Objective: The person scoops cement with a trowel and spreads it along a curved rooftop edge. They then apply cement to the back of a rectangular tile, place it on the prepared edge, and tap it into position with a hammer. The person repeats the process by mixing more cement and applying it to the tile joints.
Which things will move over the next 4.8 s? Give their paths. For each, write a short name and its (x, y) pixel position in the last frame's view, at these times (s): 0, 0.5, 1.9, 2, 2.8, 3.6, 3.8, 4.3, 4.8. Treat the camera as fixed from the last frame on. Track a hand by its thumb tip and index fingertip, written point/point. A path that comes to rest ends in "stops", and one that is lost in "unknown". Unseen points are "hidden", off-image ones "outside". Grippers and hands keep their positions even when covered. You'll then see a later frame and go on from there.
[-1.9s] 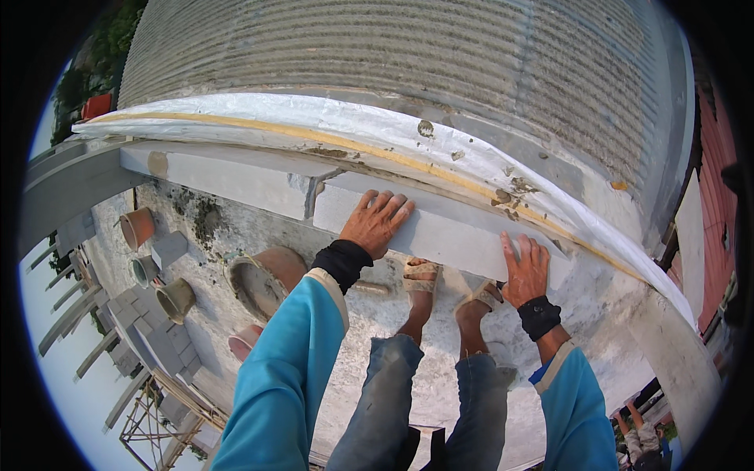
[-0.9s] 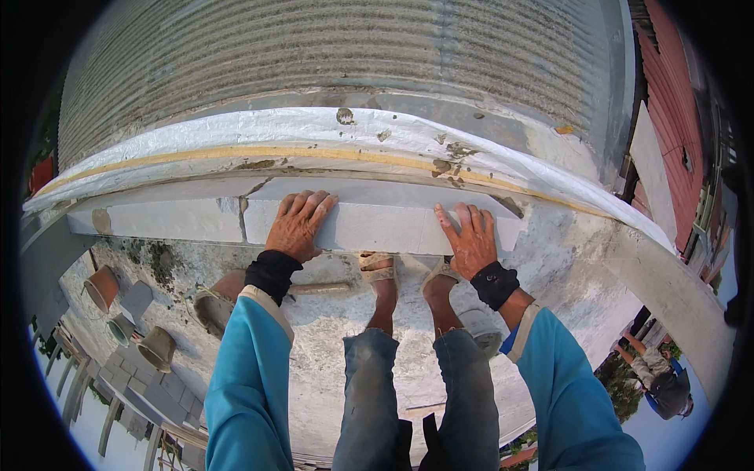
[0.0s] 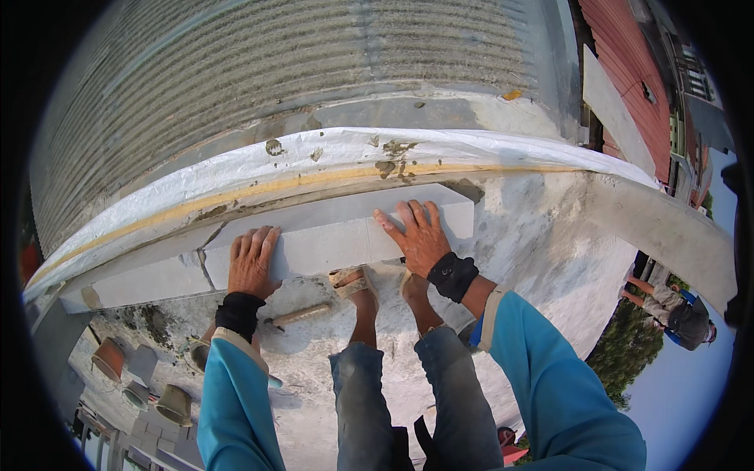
long light-grey concrete block: (336, 233) (353, 215) (351, 179) (352, 180) (328, 171) (332, 177) (339, 169) stops
left hand: (275, 279)/(276, 228) (268, 264)/(253, 221) (243, 242)/(246, 217) (242, 242)/(246, 216) (229, 245)/(240, 218) (224, 247)/(237, 218) stops
right hand: (410, 240)/(378, 212) (472, 189)/(486, 163) (437, 213)/(457, 183) (437, 214)/(457, 184) (450, 199)/(460, 175) (442, 207)/(461, 177) unknown

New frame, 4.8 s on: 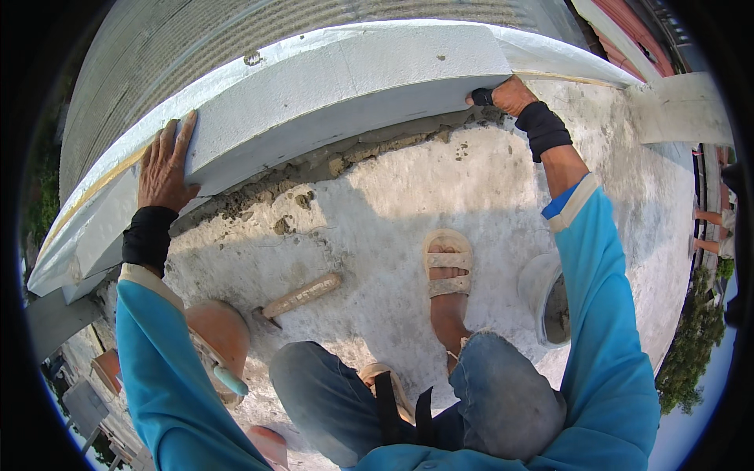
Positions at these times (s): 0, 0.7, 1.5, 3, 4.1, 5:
wooden-handled hatchet hammer: (295, 299) (283, 303) (394, 257) (367, 87) (480, 201) (511, 118)
left hand: (190, 186)/(193, 116) (246, 167)/(240, 93) (251, 149)/(235, 84) (247, 158)/(233, 86) (179, 189)/(185, 119) (184, 184)/(192, 116)

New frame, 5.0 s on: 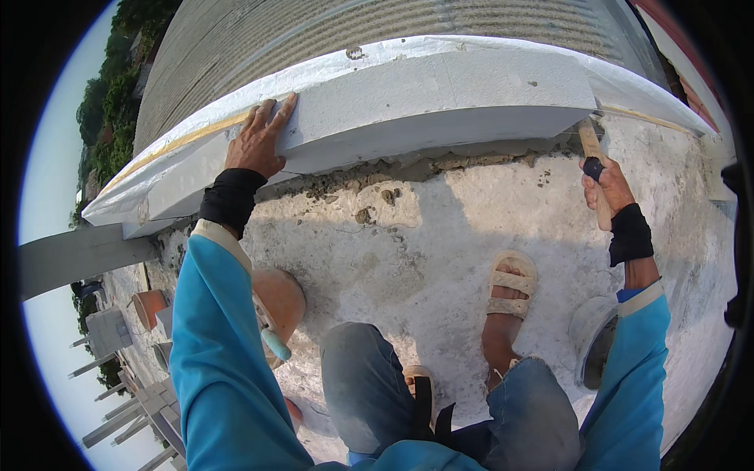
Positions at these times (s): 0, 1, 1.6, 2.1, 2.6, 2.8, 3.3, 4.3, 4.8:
wooden-handled hatchet hammer: (593, 153) (606, 167) (479, 90) (469, 169) (624, 148) (601, 141) (595, 153) (406, 272) (359, 293)
left hand: (276, 157)/(293, 97) (310, 157)/(313, 91) (342, 123)/(354, 86) (351, 145)/(347, 87) (327, 145)/(323, 89) (326, 146)/(322, 90) (336, 144)/(328, 89) (295, 356)/(288, 364) (294, 349)/(288, 361)
right hand: (597, 162)/(595, 163) (595, 174)/(589, 174) (512, 154)/(516, 126) (490, 223)/(499, 203) (616, 154)/(609, 154) (604, 151)/(598, 151) (594, 159)/(588, 161) (418, 280)/(407, 256) (294, 343)/(288, 321)

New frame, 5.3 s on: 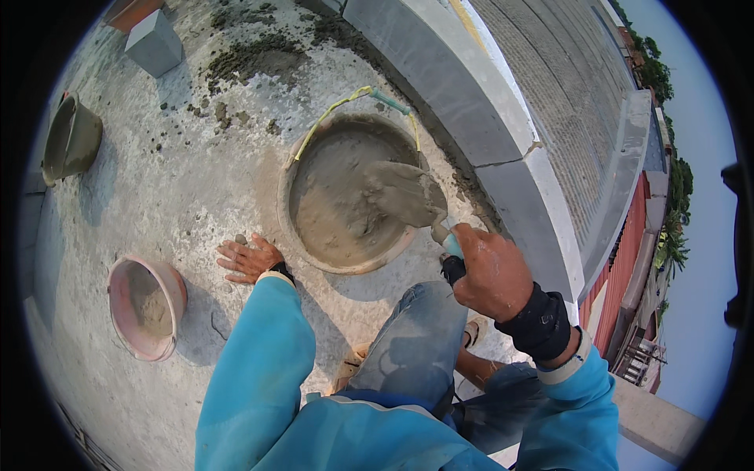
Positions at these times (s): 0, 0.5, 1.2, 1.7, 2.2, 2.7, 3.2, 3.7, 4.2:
trowel with teal handle: (424, 210) (427, 188) (550, 181) (547, 179) (560, 169) (551, 174) (554, 187) (550, 169) (570, 189)
right hand: (468, 273)/(460, 235) (448, 256)/(455, 215) (549, 227)/(546, 217) (549, 221)/(558, 204) (562, 215)/(567, 193) (552, 217)/(561, 198) (557, 237)/(566, 215) (549, 222)/(555, 200) (564, 229)/(573, 214)

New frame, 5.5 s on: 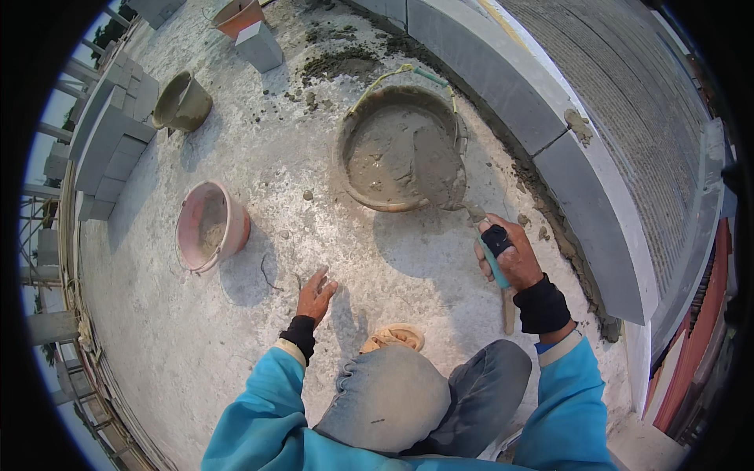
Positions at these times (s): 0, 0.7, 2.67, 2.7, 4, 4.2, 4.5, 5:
trowel with teal handle: (462, 210) (506, 78) (431, 167) (431, 165) (426, 210) (462, 257) (383, 201) (309, 220)
pink plastic bucket: (211, 226) (211, 226) (211, 218) (213, 216) (290, 235) (290, 229) (289, 212) (274, 216)
left hand: (334, 282)/(324, 268) (239, 319)/(243, 321) (171, 223)/(172, 238) (170, 223)/(170, 238) (238, 262)/(246, 268) (250, 260)/(258, 262) (255, 251)/(254, 254) (252, 258)/(251, 258)
right hand: (490, 237)/(486, 221) (602, 126)/(586, 104) (438, 207)/(457, 208) (436, 204)/(454, 203) (428, 254)/(428, 266) (462, 302)/(465, 312) (403, 251)/(426, 238) (316, 243)/(327, 240)

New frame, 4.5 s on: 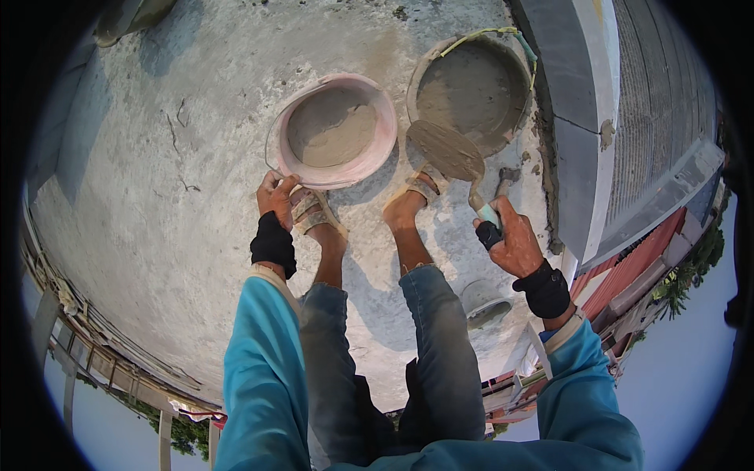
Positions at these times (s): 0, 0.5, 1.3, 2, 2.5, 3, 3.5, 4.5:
trowel with teal handle: (459, 165) (352, 136) (345, 158) (485, 123) (466, 101) (493, 75) (509, 98) (469, 79)
pink plastic bucket: (333, 131) (324, 143) (298, 146) (293, 144) stops
left hand: (295, 174)/(291, 175) (298, 185)/(294, 184) (256, 192)/(253, 178) (299, 334)/(300, 320) (329, 331)/(320, 322) (324, 330)/(319, 321) stops
right hand: (477, 222)/(491, 213) (365, 165)/(371, 158) (377, 191)/(381, 183) (497, 168)/(496, 162) (464, 132)/(469, 133) (511, 96)/(514, 97) (552, 139)/(546, 123) (496, 97)/(496, 91)

